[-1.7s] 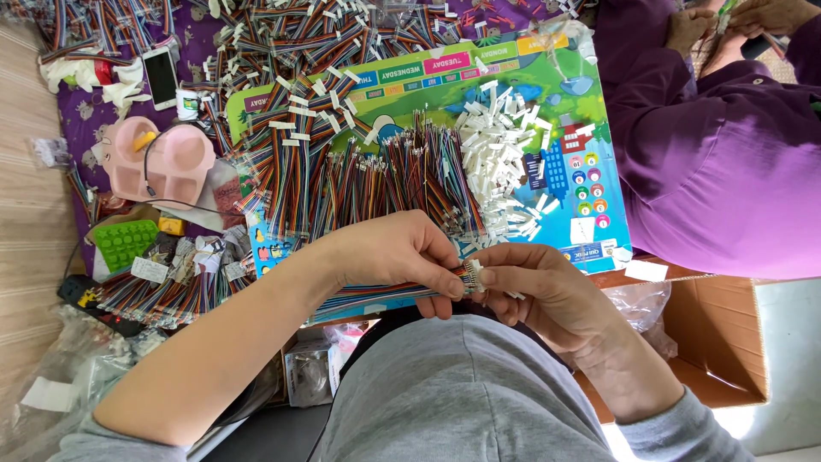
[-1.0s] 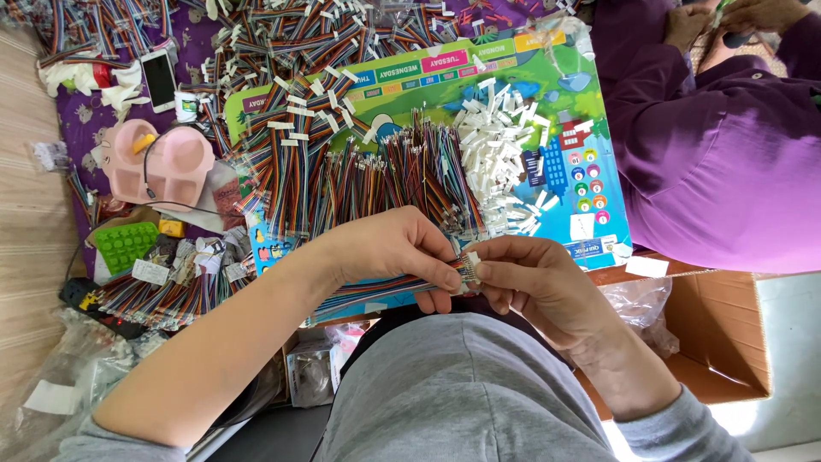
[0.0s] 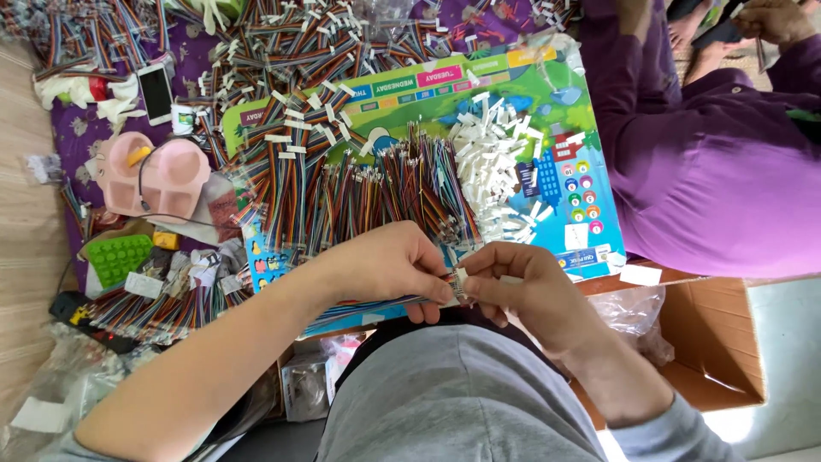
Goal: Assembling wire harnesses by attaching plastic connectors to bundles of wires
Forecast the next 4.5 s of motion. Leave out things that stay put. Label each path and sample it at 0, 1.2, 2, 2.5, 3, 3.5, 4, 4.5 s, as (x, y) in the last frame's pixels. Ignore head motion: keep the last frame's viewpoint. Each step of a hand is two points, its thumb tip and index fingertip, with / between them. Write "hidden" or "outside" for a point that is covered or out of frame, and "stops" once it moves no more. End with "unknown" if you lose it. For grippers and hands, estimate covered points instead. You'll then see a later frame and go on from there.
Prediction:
multicolored wire ribbon: (375, 304) (384, 308) (381, 309) (381, 304) (376, 312) (376, 299) (382, 283) (384, 262)
white plastic connector: (460, 284) (460, 277) (458, 286) (454, 277) (452, 284) (449, 282) (456, 274) (468, 258)
left hand: (450, 300)/(453, 303) (456, 285)/(457, 304) (439, 285)/(441, 303) (434, 286)/(438, 309) (442, 291)/(447, 306) (439, 292)/(439, 309) (434, 286)/(429, 294) (453, 282)/(448, 283)
right hand: (467, 288)/(461, 276) (460, 280)/(456, 272) (459, 294)/(455, 286) (454, 285)/(454, 277) (453, 291)/(453, 283) (449, 285)/(452, 280) (458, 277)/(457, 270) (468, 259)/(464, 258)

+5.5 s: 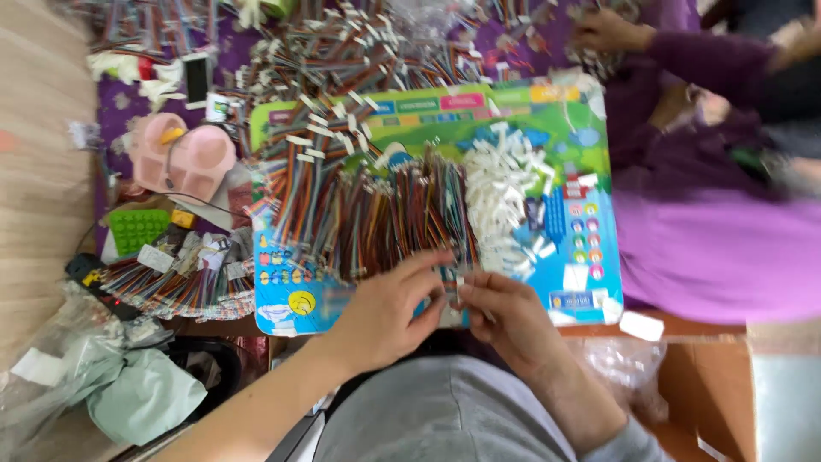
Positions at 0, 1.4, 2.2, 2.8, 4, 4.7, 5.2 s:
bunch of wire harnesses with white connectors: (318, 149) (315, 132) (322, 124) (327, 109) (304, 37) hidden hidden
multicolored wire ribbon: hidden hidden hidden hidden hidden (391, 184) (386, 215)
left hand: (442, 302)/(438, 298) (318, 168)/(313, 101) (313, 142)/(313, 100) (343, 155)/(328, 89) (327, 178)/(324, 173) (358, 219)/(387, 223) (389, 261)/(386, 269)
right hand: (460, 287)/(457, 286) (411, 282)/(410, 287) (342, 204)/(336, 191) (335, 204)/(342, 208) (355, 164)/(338, 158) (375, 251)/(399, 275) (415, 263)/(406, 282)

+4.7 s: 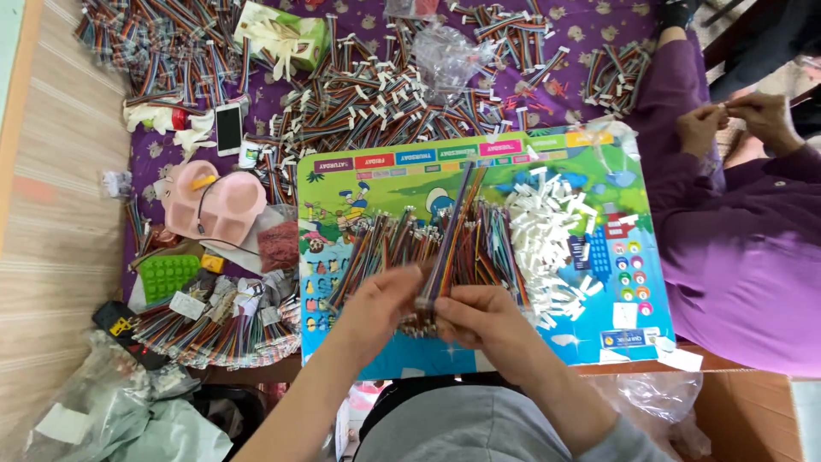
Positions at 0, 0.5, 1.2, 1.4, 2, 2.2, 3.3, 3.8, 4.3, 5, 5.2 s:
multicolored wire ribbon: (448, 237) (450, 270) (461, 321) (481, 371) (465, 379) (463, 381) (446, 385) (447, 395) (437, 377) (429, 378) (426, 380)
white plastic connector: hidden hidden hidden hidden hidden hidden hidden (489, 362) (505, 358) (498, 363) (495, 363)
left hand: (417, 272)/(442, 275) (455, 313)/(452, 321) (452, 252)/(467, 245) (514, 318)/(509, 328) (494, 332)/(496, 335) (482, 329)/(484, 332) (485, 353)/(486, 357) (497, 393)/(502, 391) (491, 377)/(485, 379) (480, 379)/(482, 381) (478, 379)/(482, 378)
right hand: (436, 303)/(461, 326) (476, 313)/(468, 333) (466, 377)/(467, 395) (510, 289)/(493, 297) (497, 290)/(490, 319) (500, 294)/(502, 322) (511, 326)/(495, 299) (490, 368)/(480, 361) (516, 359)/(501, 348) (506, 360)/(491, 352) (501, 365)/(489, 353)

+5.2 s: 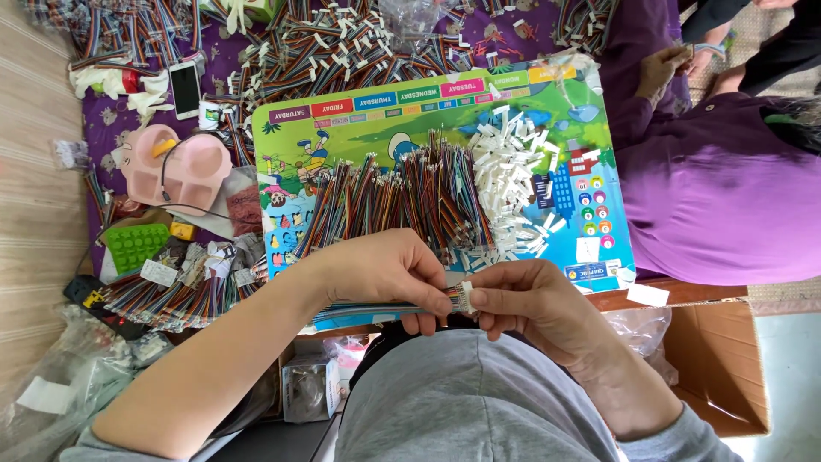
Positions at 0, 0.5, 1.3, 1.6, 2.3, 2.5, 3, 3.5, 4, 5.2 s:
multicolored wire ribbon: (385, 308) (385, 301) (391, 257) (364, 172) (337, 135) stops
white plastic connector: (467, 296) (460, 291) (460, 260) (436, 220) (383, 130) stops
multicolored wire ribbon: hidden hidden hidden hidden (312, 223) (378, 220) (430, 215) (434, 281) (431, 294) (432, 298)
left hand: (450, 312)/(455, 311) (451, 302)/(456, 309) (443, 256)/(433, 277) (400, 186)/(404, 192) (314, 223)/(309, 227) (370, 219)/(377, 214) (459, 211)/(444, 241) (475, 234)/(476, 244) (471, 250)/(477, 253) (469, 251)/(473, 256)
right hand: (475, 299)/(463, 289) (461, 297)/(458, 289) (461, 266)/(458, 260) (471, 233)/(468, 230) (440, 253)/(428, 256) (403, 269)/(380, 277) (436, 276)/(448, 297) (500, 210)/(473, 224) (487, 230)/(469, 224) (462, 223)/(449, 224)

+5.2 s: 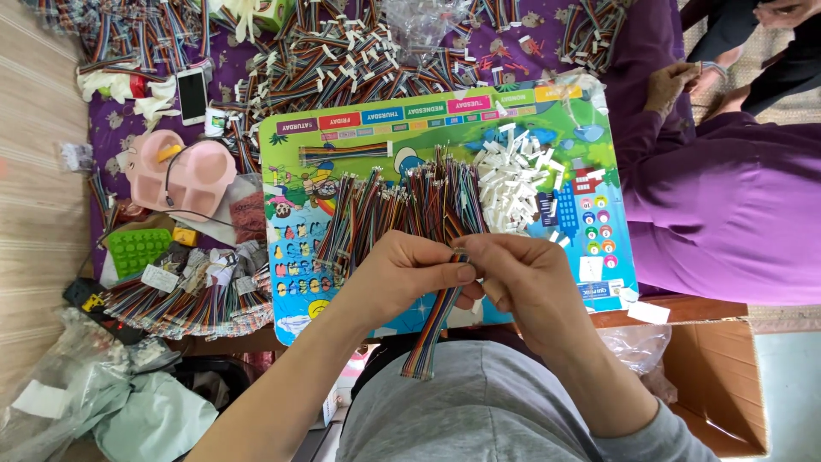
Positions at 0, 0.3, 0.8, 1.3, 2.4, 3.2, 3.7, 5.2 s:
multicolored wire ribbon: (436, 318) (431, 320) (422, 317) (417, 299) (416, 330) (391, 320) (388, 317) (384, 320)
left hand: (475, 273)/(478, 278) (479, 272)/(483, 277) (473, 278)/(474, 284) (460, 263)/(464, 267) (469, 337)/(472, 342) (455, 321)/(459, 320) (453, 318)/(459, 319) (447, 325)/(455, 323)
right hand: (467, 244)/(454, 243) (480, 234)/(447, 239) (481, 237)/(456, 266) (507, 254)/(464, 233) (471, 311)/(455, 301) (482, 311)/(470, 296) (478, 309)/(467, 294) (471, 311)/(460, 297)

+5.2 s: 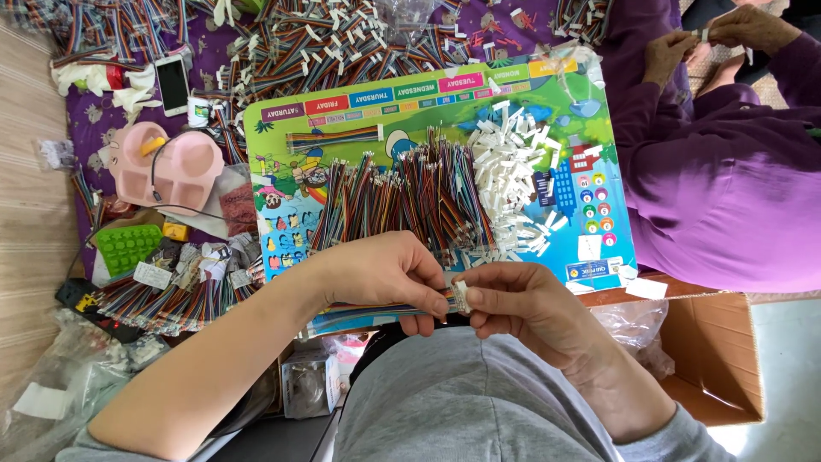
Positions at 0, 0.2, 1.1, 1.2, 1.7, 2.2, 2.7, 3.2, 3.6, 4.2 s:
white plastic connector: (462, 296) (458, 295) (454, 296) (454, 298) (453, 295) (472, 298) (472, 299) (477, 300) (479, 305) (493, 307)
left hand: (445, 313)/(454, 310) (441, 311)/(449, 309) (440, 315)/(445, 312) (438, 312)/(443, 308) (439, 314)/(444, 311) (447, 291)/(452, 294) (454, 287)/(458, 289) (455, 287)/(458, 290) (455, 279)/(460, 283) (461, 290)/(467, 291)
right hand: (469, 297)/(457, 284) (466, 299)/(456, 284) (456, 299)/(450, 291) (459, 302)/(454, 294) (458, 297)/(451, 292) (470, 286)/(457, 281) (473, 282)/(458, 275) (475, 283)/(461, 276) (474, 289)/(463, 282) (487, 294)/(476, 287)

